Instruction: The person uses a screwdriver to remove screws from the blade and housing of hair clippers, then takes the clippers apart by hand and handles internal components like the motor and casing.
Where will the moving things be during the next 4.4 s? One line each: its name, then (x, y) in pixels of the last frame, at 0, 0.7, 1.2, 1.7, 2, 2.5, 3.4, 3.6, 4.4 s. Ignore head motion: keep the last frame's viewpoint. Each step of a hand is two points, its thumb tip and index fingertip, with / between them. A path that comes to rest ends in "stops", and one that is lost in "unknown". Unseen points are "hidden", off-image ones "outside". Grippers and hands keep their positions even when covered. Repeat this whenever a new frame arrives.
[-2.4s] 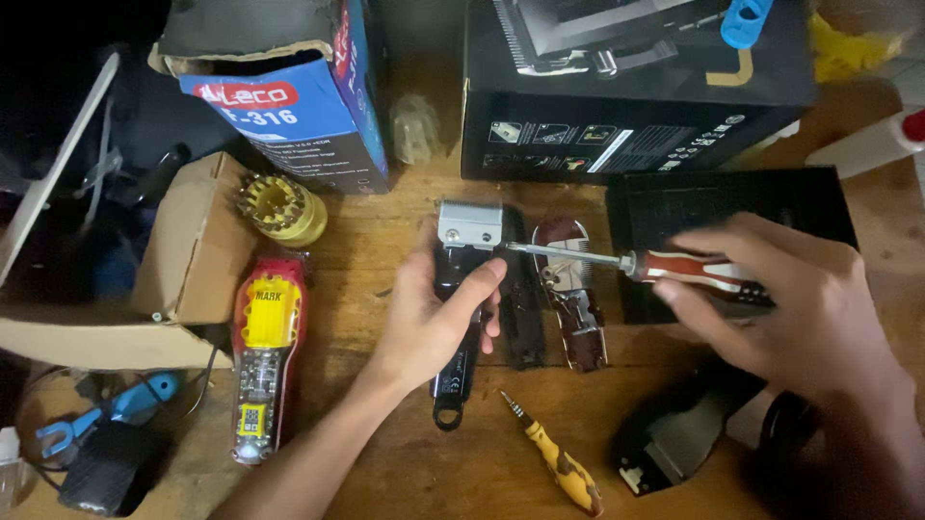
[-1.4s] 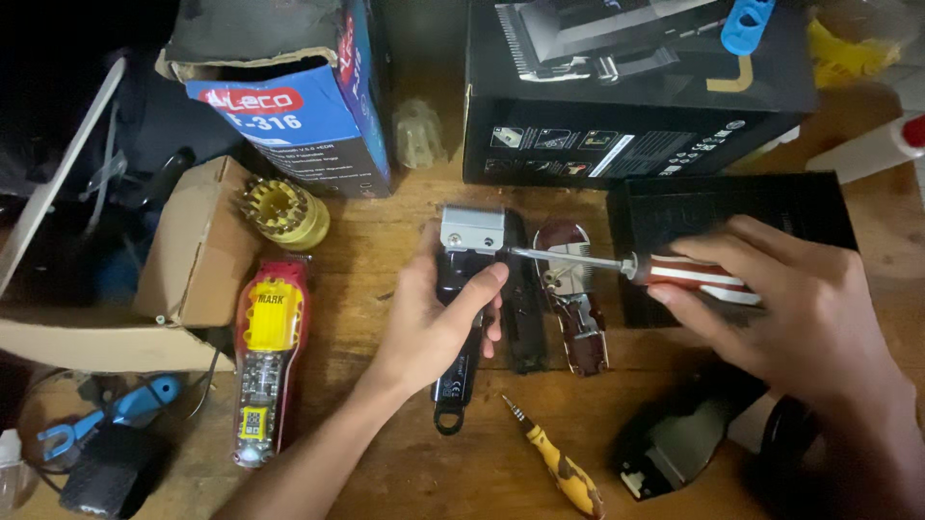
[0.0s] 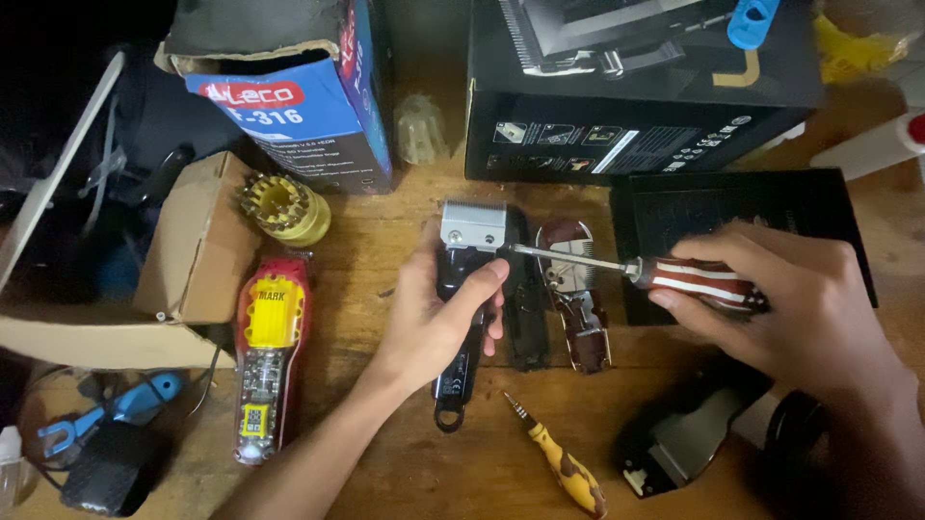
black cordless hair clipper: (461, 322) (462, 322) (462, 323) (469, 324) (474, 322) (483, 328) (468, 321) stops
red and white striped screwdriver: (650, 273) (650, 277) (648, 270) (677, 254) (774, 255) (597, 231) (566, 251) (566, 252) (595, 227)
large silver clipper blade: (473, 225) (473, 226) (471, 227) (481, 228) (487, 230) (498, 235) (469, 223) stops
left hand: (500, 268)/(489, 245) (503, 268)/(491, 249) (500, 270)/(488, 244) (493, 269)/(490, 242) (482, 263)/(493, 238) (493, 262)/(497, 247) (468, 252)/(476, 228) (468, 252)/(478, 231) (467, 251)/(475, 222)
right hand: (666, 298)/(680, 260) (666, 305)/(678, 269) (658, 299)/(677, 253) (676, 276)/(694, 239) (678, 262)/(738, 298) (523, 268)/(582, 274) (523, 275)/(524, 250) (523, 274)/(525, 243) (539, 245)/(565, 258)

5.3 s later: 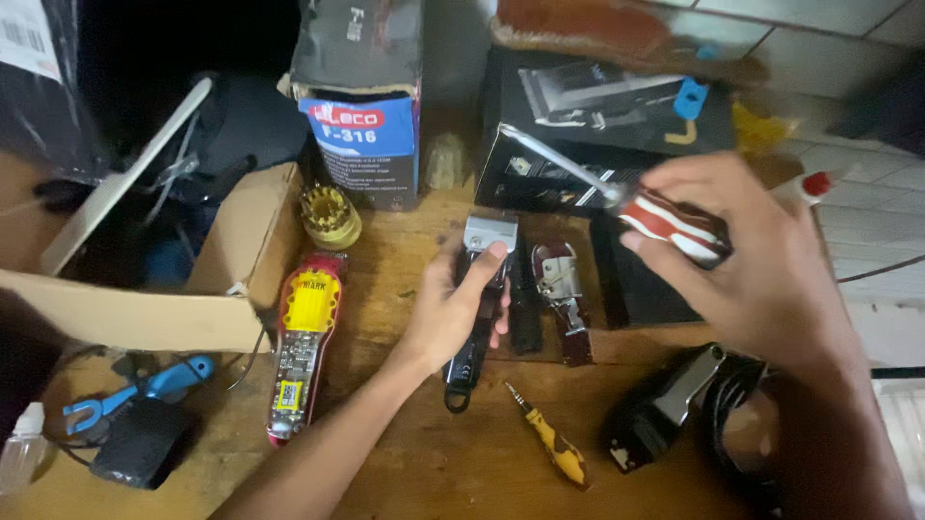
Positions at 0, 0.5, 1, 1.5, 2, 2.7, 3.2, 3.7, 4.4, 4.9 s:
black cordless hair clipper: (476, 318) (498, 278) (759, 107) (754, 117) (763, 126) (759, 129) (728, 115) (726, 127) (734, 132) (727, 126)
red and white striped screwdriver: (639, 207) (901, 177) outside outside outside outside outside outside outside outside
large silver clipper blade: (490, 234) (527, 195) (854, 91) (848, 102) (849, 111) (839, 112) (803, 101) (802, 117) (804, 122) (794, 115)
left hand: (499, 247)/(500, 253) (554, 223)/(542, 211) (839, 161)/(778, 98) (848, 158)/(812, 66) (845, 172)/(772, 148) (841, 168)/(795, 103) (795, 159)/(774, 112) (795, 162)/(758, 67) (797, 167)/(749, 79) (792, 158)/(740, 73)
right hand: (640, 233)/(661, 186) (911, 209)/outside outside outside outside outside outside outside outside outside

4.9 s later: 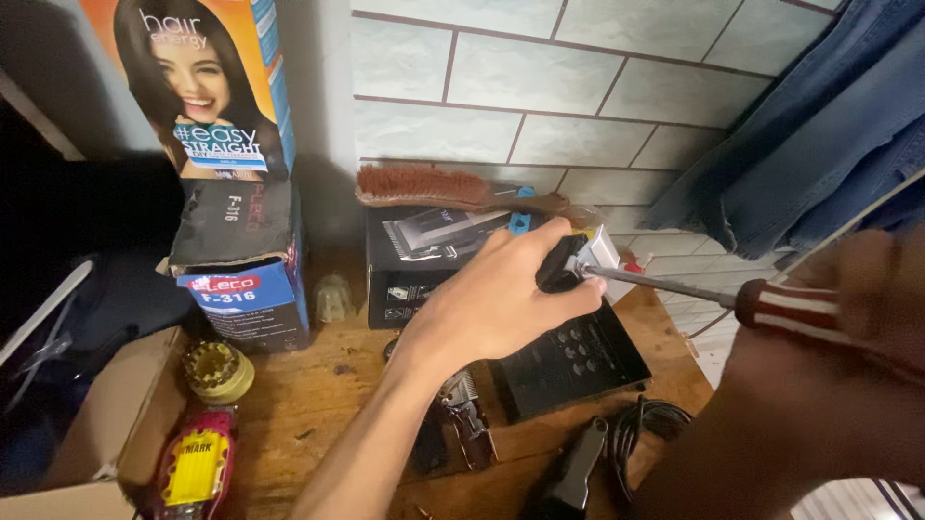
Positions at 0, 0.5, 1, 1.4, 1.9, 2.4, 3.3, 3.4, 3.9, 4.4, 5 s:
black cordless hair clipper: (556, 269) (553, 268) (544, 266) (547, 266) (545, 267) (541, 270) (537, 277) (540, 273) (602, 322) (587, 324) (582, 312)
red and white striped screwdriver: (773, 308) (768, 295) (760, 289) (749, 291) (752, 283) (749, 287) (746, 281) (754, 275) (867, 320) (877, 316) (822, 313)
large silver clipper blade: (597, 259) (593, 256) (585, 253) (585, 254) (585, 254) (582, 257) (579, 260) (584, 259) (643, 308) (625, 310) (619, 285)
left hand: (600, 294)/(559, 227) (602, 288)/(567, 232) (593, 286)/(571, 245) (597, 284)/(585, 258) (596, 287)/(584, 255) (590, 285)/(575, 254) (591, 287)/(578, 260) (593, 283)/(581, 255) (667, 325)/(644, 323) (645, 334)/(634, 321) (630, 300)/(623, 289)
right hand: outside/(889, 273) outside/(874, 270) outside/(874, 256) outside/(868, 253) outside/(861, 246) outside/(862, 256) outside/(881, 228) outside/(917, 236) outside outside outside

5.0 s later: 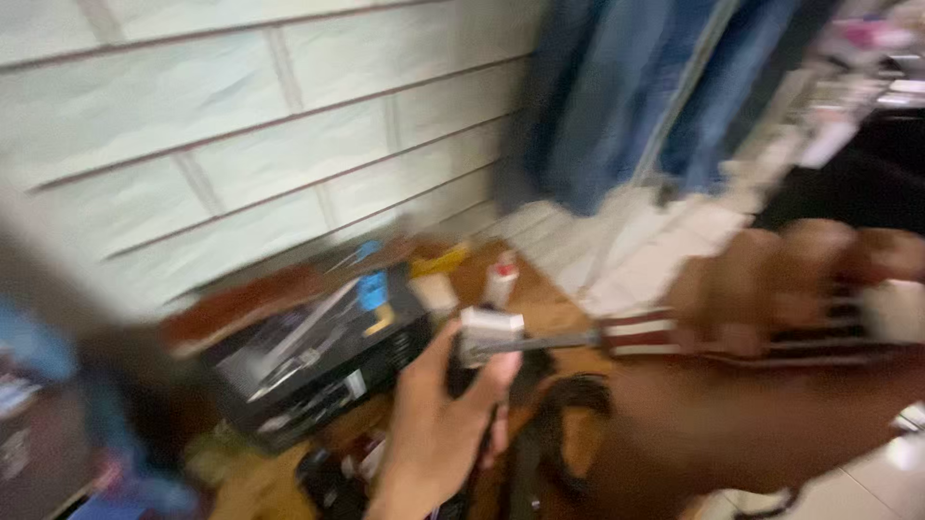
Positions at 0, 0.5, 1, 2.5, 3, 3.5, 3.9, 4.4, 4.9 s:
black cordless hair clipper: (465, 381) (449, 421) (426, 472) outside outside outside outside outside outside
red and white striped screwdriver: (658, 332) (618, 325) (643, 319) hidden (525, 370) (356, 436) (324, 465) (314, 448) (339, 440)
large silver clipper blade: (490, 335) (470, 338) (437, 365) (326, 496) (300, 513) (328, 504) outside (289, 514) (320, 478)
left hand: (502, 355)/(499, 331) (488, 357)/(489, 352) (452, 381)/(459, 373) outside/(284, 497) outside/(263, 489) outside/(350, 480) outside/(346, 495) outside/(322, 501) outside
right hand: (894, 285)/(755, 288) (801, 275)/(689, 286) (717, 280)/(628, 290) unknown

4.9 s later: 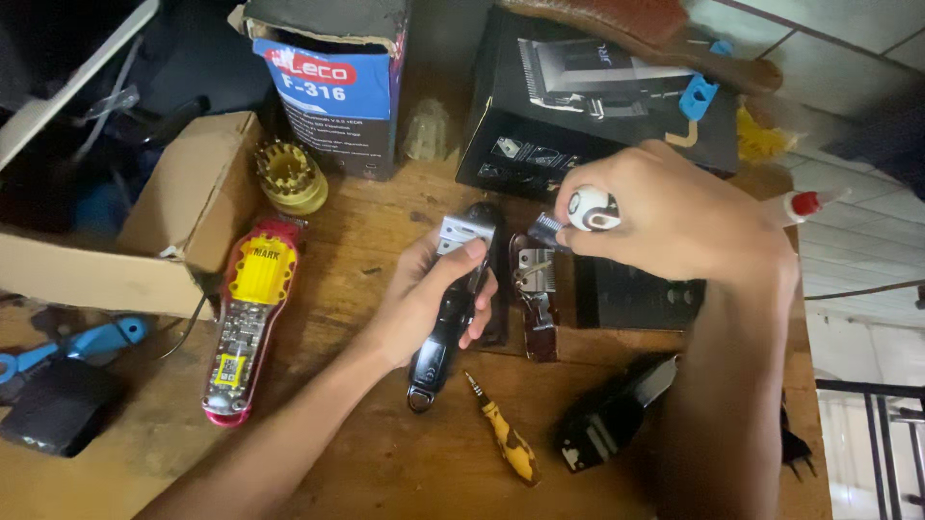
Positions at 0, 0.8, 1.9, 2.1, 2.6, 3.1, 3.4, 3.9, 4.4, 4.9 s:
black cordless hair clipper: (447, 315) (422, 288) (426, 290) (425, 291) (428, 293) (435, 300) (433, 298) stops
red and white striped screwdriver: (593, 211) (542, 190) (484, 219) (476, 222) (482, 220) (526, 179) (519, 193) (517, 190) (526, 176) (560, 187)
large silver clipper blade: (546, 230) (503, 202) hidden hidden hidden hidden hidden hidden hidden hidden
small silver cutter blade: (465, 233) (405, 197) (416, 197) (416, 197) (421, 199) (439, 210) (437, 221) (438, 218) (444, 204) (468, 205)
left hand: (479, 246)/(483, 253) (420, 204)/(430, 223) (430, 204)/(439, 214) (431, 206)/(441, 215) (437, 208)/(446, 213) (457, 226)/(465, 218) (468, 237)/(463, 232) (463, 237)/(462, 233) stops
right hand: (551, 242)/(548, 218) (518, 222)/(523, 203) (487, 244)/(506, 225) (477, 245)/(474, 247) (478, 243)/(489, 237) (472, 203)/(465, 191) (464, 224)/(463, 208) (463, 218)/(461, 204) (466, 203)/(466, 193) (490, 206)/(496, 186)

